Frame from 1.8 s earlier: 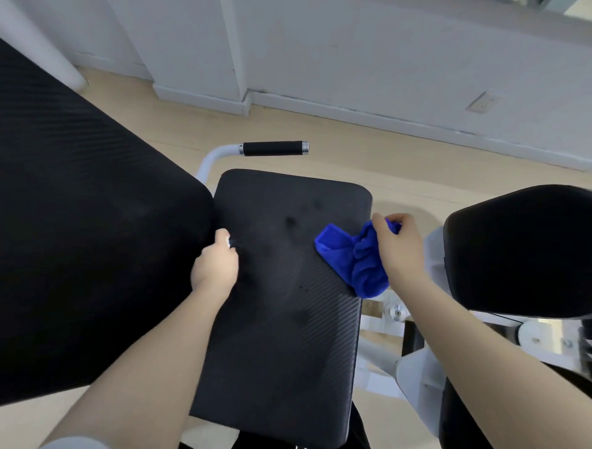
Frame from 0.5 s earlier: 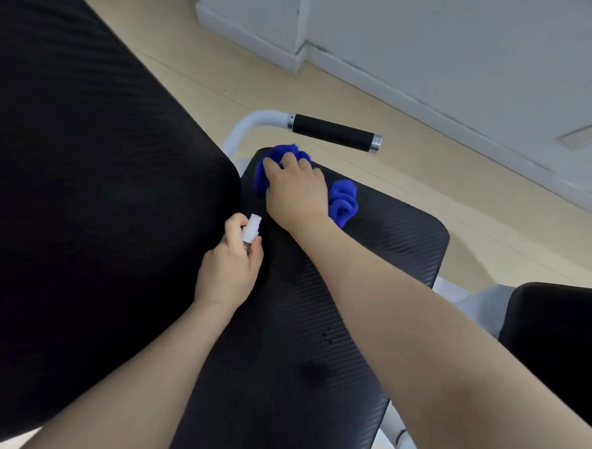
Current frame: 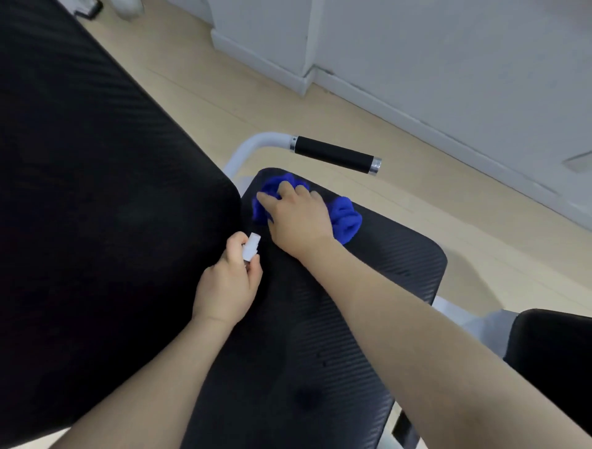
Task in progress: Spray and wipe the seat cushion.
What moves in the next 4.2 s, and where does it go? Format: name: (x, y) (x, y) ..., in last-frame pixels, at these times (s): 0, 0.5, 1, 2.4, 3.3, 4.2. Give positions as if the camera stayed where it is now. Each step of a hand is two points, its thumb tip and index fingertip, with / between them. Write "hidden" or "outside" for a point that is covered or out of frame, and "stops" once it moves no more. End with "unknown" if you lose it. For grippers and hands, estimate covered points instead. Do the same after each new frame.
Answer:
blue cleaning cloth: (313, 206) (367, 265) (402, 283) (338, 198) (338, 226) (369, 338)
small clear spray bottle with white nozzle: (249, 253) (251, 251) (248, 253) (248, 257) (243, 258) (288, 297)
left hand: (254, 256)/(243, 239) (253, 259)/(242, 242) (256, 254)/(241, 239) (256, 268)/(242, 252) (250, 260)/(236, 243) (293, 300)/(279, 287)
right hand: (271, 214)/(261, 189) (326, 294)/(317, 265) (374, 314)/(359, 286) (292, 181)/(293, 162) (313, 262)/(311, 240) (383, 363)/(369, 342)

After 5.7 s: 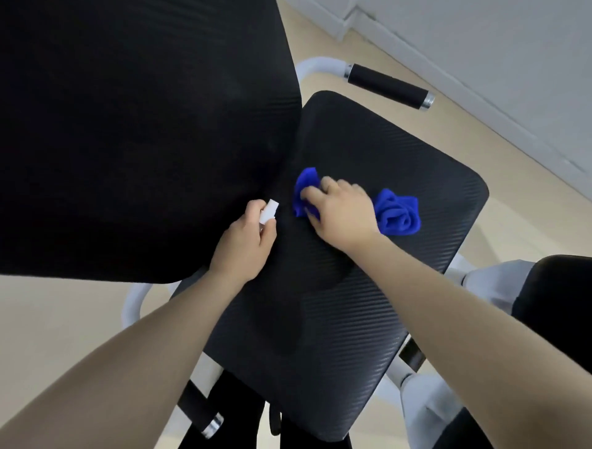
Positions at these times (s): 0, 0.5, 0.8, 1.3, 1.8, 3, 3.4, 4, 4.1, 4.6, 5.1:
blue cleaning cloth: (363, 204) (357, 163) (346, 171) (321, 204) (325, 232) (368, 247) (348, 284) (362, 279) (363, 271) (396, 336) (393, 359)
small clear spray bottle with white nozzle: (265, 218) (263, 221) (260, 221) (256, 242) (249, 238) (254, 255) (261, 264) (255, 340) (246, 338) (286, 354) (326, 370)
left hand: (271, 217)/(266, 206) (269, 221)/(263, 210) (265, 219)/(255, 207) (259, 243)/(253, 227) (253, 240)/(246, 227) (255, 258)/(246, 243) (261, 269)/(252, 250) (269, 348)/(273, 313) (258, 347)/(261, 316) (227, 323)/(233, 289) (324, 383)/(339, 356)
right hand: (310, 218)/(311, 201) (307, 144)/(299, 129) (290, 174)/(282, 158) (279, 250)/(275, 231) (272, 267)/(279, 254) (362, 269)/(368, 258) (354, 310)/(357, 297) (363, 305)/(366, 292) (360, 293)/(365, 277) (394, 349)/(395, 333) (390, 371)/(395, 353)

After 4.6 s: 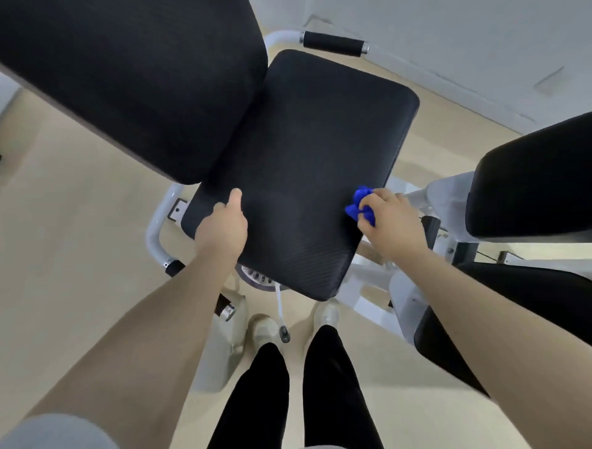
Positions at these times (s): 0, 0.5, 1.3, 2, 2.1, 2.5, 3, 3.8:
blue cleaning cloth: (363, 205) (363, 224) (255, 226) (244, 183) (223, 216) (207, 213) (226, 250) (268, 238)
small clear spray bottle with white nozzle: (280, 236) (313, 243) (208, 215) (179, 226) (181, 224) (175, 250) (171, 243) (215, 249)
left hand: (230, 212)/(232, 190) (312, 251)/(322, 233) (211, 216)/(202, 202) (189, 223)/(170, 210) (190, 224)/(170, 209) (175, 229)/(172, 227) (174, 239)/(172, 232) (223, 248)/(218, 241)
right hand: (361, 212)/(363, 205) (362, 230)/(365, 221) (261, 239)/(264, 233) (231, 182)/(236, 174) (203, 220)/(204, 211) (191, 213)/(194, 205) (232, 265)/(228, 258) (259, 256)/(258, 244)

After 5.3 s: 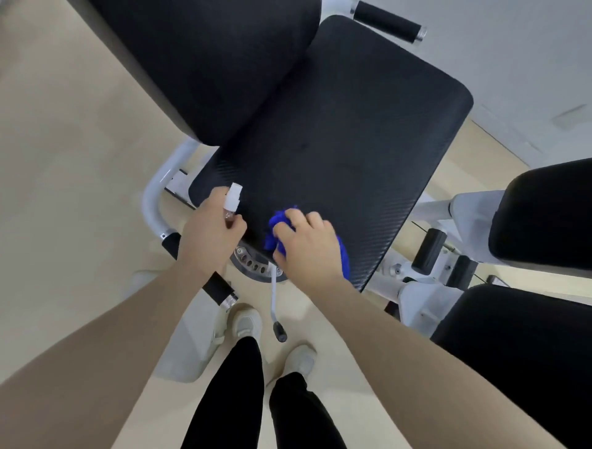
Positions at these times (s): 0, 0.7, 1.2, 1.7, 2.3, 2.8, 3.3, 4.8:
blue cleaning cloth: (298, 239) (273, 148) (241, 171) (267, 204) (343, 242) (395, 206) (398, 185) (356, 121)
small clear spray bottle with white nozzle: (230, 209) (224, 180) (165, 173) (198, 199) (262, 233) (284, 234) (316, 183) (243, 165)
left hand: (236, 213)/(231, 193) (232, 187)/(229, 171) (176, 175)/(174, 163) (206, 204)/(200, 203) (267, 235)/(263, 227) (280, 239)/(273, 226) (313, 187)/(307, 178) (251, 165)/(248, 132)
right hand: (283, 249)/(288, 239) (277, 160)/(280, 152) (215, 178)/(204, 171) (246, 211)/(230, 201) (344, 250)/(338, 244) (396, 211)/(393, 206) (402, 194)/(400, 186) (350, 119)/(349, 106)

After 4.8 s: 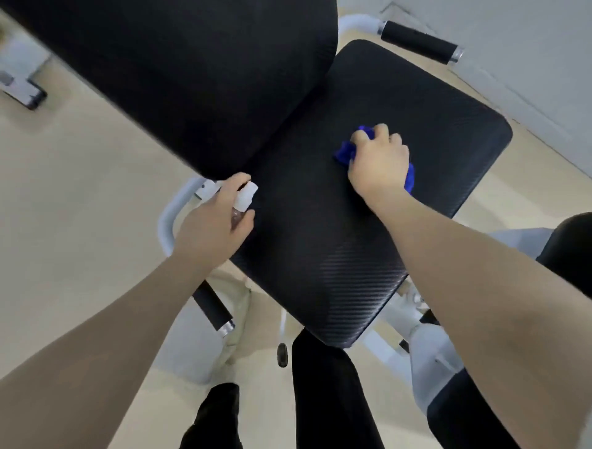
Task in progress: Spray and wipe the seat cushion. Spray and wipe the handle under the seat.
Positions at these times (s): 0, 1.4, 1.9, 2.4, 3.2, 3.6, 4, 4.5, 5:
blue cleaning cloth: (368, 157) (243, 311) (193, 261) (188, 272) (230, 322) (213, 290) (200, 291) (221, 312) (215, 314)
small clear spray bottle with white nozzle: (240, 208) hidden (152, 260) (142, 263) (162, 280) (145, 277) (139, 294) (146, 307) (143, 317)
left hand: (248, 208)/(246, 175) (196, 320)/(210, 295) (158, 257)/(162, 252) (153, 260)/(153, 256) (173, 278)/(168, 278) (153, 275)/(153, 270) (142, 293)/(145, 283) (152, 307)/(156, 294) (153, 314)/(153, 305)
right hand: (361, 156)/(362, 141) (243, 310)/(242, 297) (176, 259)/(189, 242) (176, 275)/(191, 267) (198, 302)/(208, 312) (204, 309)/(210, 282) (191, 319)/(193, 298) (227, 338)/(217, 305) (194, 314)/(210, 288)

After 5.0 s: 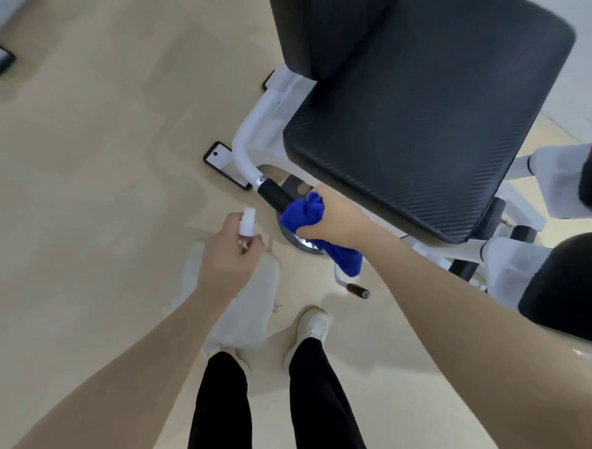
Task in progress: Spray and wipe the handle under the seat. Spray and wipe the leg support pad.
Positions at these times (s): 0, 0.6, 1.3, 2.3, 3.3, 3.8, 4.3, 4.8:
blue cleaning cloth: (319, 230) (353, 261) outside outside outside outside outside outside
small clear spray bottle with white nozzle: (245, 236) (270, 227) (533, 257) outside outside outside outside outside
left hand: (256, 232)/(255, 222) (280, 225)/(277, 221) (542, 265)/(572, 230) outside outside outside outside outside
right hand: (297, 231)/(307, 206) (331, 260)/(341, 248) outside outside outside outside outside outside

